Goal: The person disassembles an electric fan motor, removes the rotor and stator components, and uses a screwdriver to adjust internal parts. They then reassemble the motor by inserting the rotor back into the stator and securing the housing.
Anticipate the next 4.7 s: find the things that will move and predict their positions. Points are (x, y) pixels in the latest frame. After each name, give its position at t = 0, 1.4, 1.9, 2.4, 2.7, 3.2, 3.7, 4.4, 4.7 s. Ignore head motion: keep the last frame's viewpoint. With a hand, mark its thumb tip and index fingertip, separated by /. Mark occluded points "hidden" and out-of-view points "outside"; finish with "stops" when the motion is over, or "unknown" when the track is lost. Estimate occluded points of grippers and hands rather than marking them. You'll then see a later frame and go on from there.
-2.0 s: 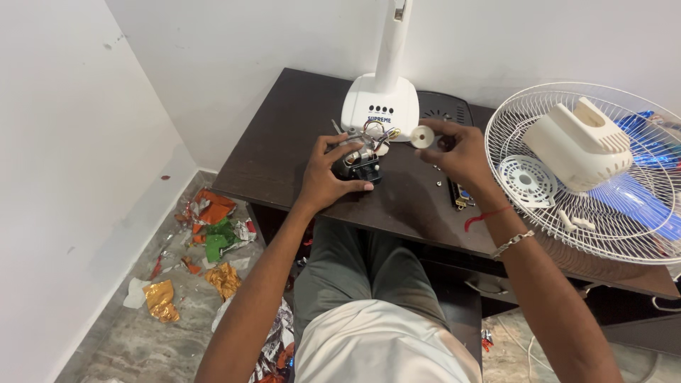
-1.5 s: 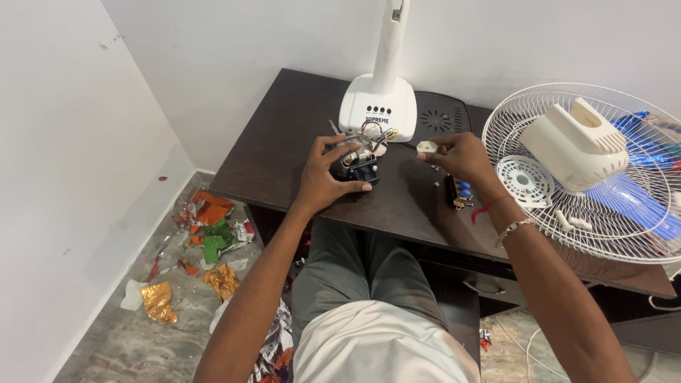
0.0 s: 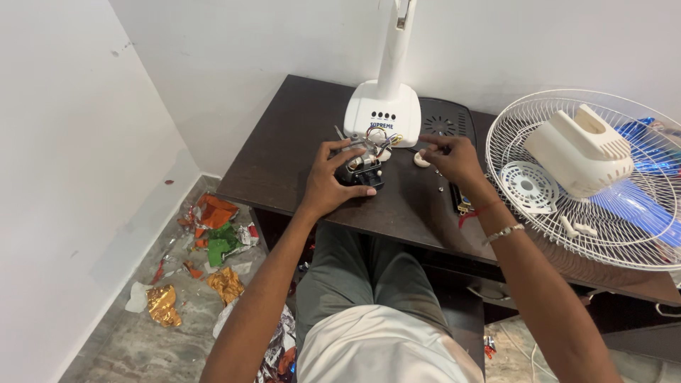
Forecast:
black gearbox cover: hidden (379, 175) (377, 169) (392, 165) (386, 167) (383, 164) (387, 162) stops
left hand: (374, 196)/(362, 152) (348, 161)/(344, 151) (361, 190)/(345, 146) (364, 179)/(347, 151) (359, 172)/(345, 150) (353, 169)/(334, 155) (373, 189)/(339, 146) stops
right hand: (423, 155)/(423, 140) (382, 190)/(388, 170) (391, 172)/(390, 172) (404, 150)/(402, 164) (399, 154)/(394, 165) (394, 154)/(393, 169) (396, 158)/(392, 178) (427, 155)/(425, 139) (418, 151)/(426, 129)

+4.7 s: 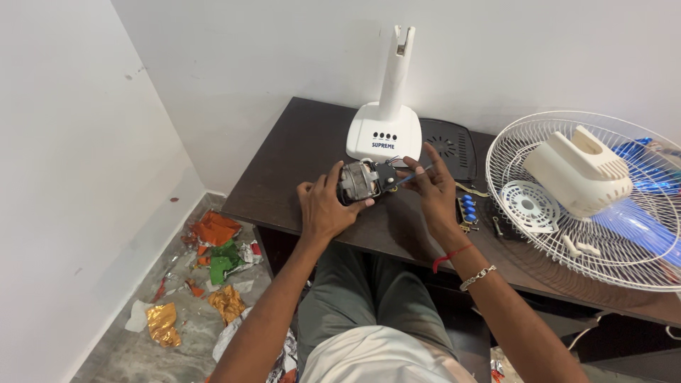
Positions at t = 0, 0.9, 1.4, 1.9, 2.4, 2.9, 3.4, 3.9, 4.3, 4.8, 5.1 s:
small blue screwdriver: (412, 176) (402, 171) (410, 167) (411, 163) (410, 165) (411, 167) (400, 153) hidden hidden hidden hidden
black gearbox cover: (386, 176) (388, 165) (391, 170) (382, 163) stops
left hand: (375, 204)/(338, 164) (358, 197)/(345, 173) (364, 184)/(362, 159) (373, 194)/(354, 170) (368, 188)/(363, 157) (370, 191)/(371, 161) stops
right hand: (417, 168)/(426, 146) (404, 170)/(403, 168) (412, 163)/(411, 161) (412, 173)/(410, 160) (404, 166)/(404, 158) (402, 166)/(403, 159) (399, 159)/(401, 153) (393, 157)/(399, 152) (393, 161)/(396, 159) (399, 163)/(405, 160) (383, 160)/(402, 162)

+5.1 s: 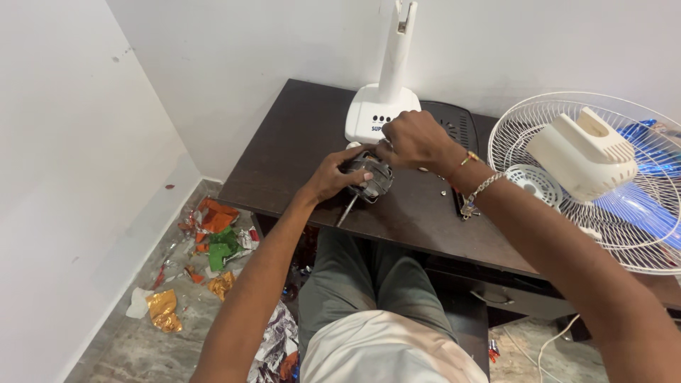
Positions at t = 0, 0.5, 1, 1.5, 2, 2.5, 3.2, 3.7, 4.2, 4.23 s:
right hand: (382, 147)/(402, 149) (400, 141)/(405, 148) (399, 159)/(399, 151) (394, 131)/(406, 140) (393, 144)/(394, 150) (389, 146)/(397, 147) (400, 138)/(406, 150) (387, 147)/(398, 150) (396, 146)/(398, 145) (395, 143)/(399, 147)

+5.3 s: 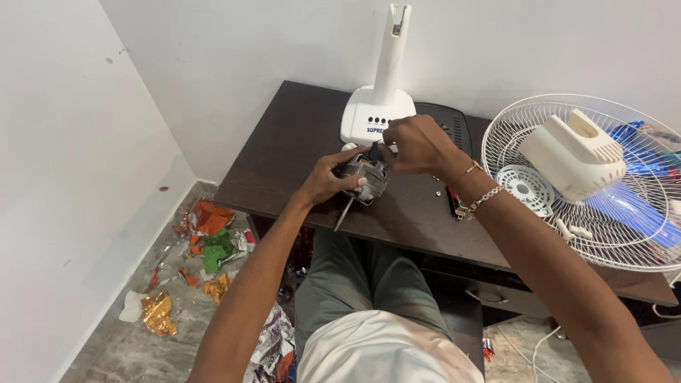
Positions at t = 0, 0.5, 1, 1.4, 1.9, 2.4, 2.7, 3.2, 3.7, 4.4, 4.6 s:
right hand: (386, 150)/(395, 150) (395, 137)/(402, 145) (397, 153)/(394, 148) (387, 141)/(401, 150) (390, 138)/(400, 142) (382, 143)/(391, 143) (391, 131)/(407, 155) (394, 147)/(395, 149) (389, 148)/(393, 145) (384, 153)/(387, 144) (383, 141)/(403, 155)

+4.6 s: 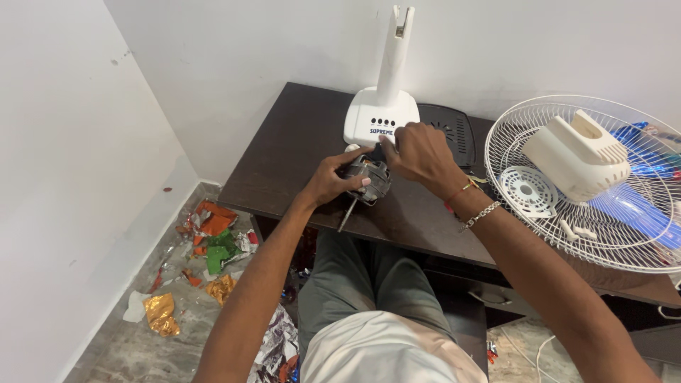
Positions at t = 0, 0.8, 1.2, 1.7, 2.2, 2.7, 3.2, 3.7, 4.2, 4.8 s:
small blue screwdriver: hidden hidden hidden hidden hidden (443, 132) (444, 159) (428, 175) (429, 201) (444, 157)
right hand: (385, 142)/(405, 156) (398, 152)/(393, 146) (378, 147)/(388, 144) (386, 151)/(385, 146) (392, 153)/(388, 143) (429, 135)/(424, 136) (436, 164)/(437, 159) (432, 182)/(434, 170) (435, 208)/(429, 200) (440, 165)/(442, 154)

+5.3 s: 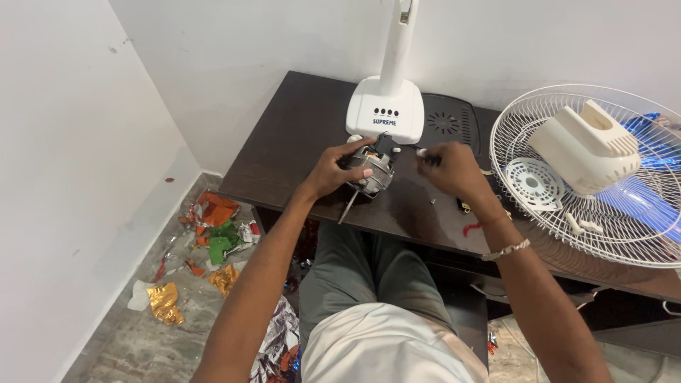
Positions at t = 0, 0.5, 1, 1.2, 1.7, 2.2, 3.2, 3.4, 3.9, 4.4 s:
small blue screwdriver: (426, 154) (439, 202) (462, 184) (461, 151) hidden hidden hidden hidden hidden hidden
black gearbox cover: (385, 144) (386, 143) (387, 144) (387, 144) (387, 146) (386, 147) (386, 148) (389, 147) (445, 140) (441, 163)
small metal screw: (432, 201) (434, 203) (452, 208) stops
right hand: (420, 166)/(424, 159) (441, 204)/(438, 198) (455, 193)/(451, 177) (452, 153)/(456, 142) (393, 165)/(394, 135) (393, 170)/(396, 141) (393, 169)/(396, 145) (394, 168)/(400, 147) (432, 147)/(437, 134) (430, 172)/(432, 175)

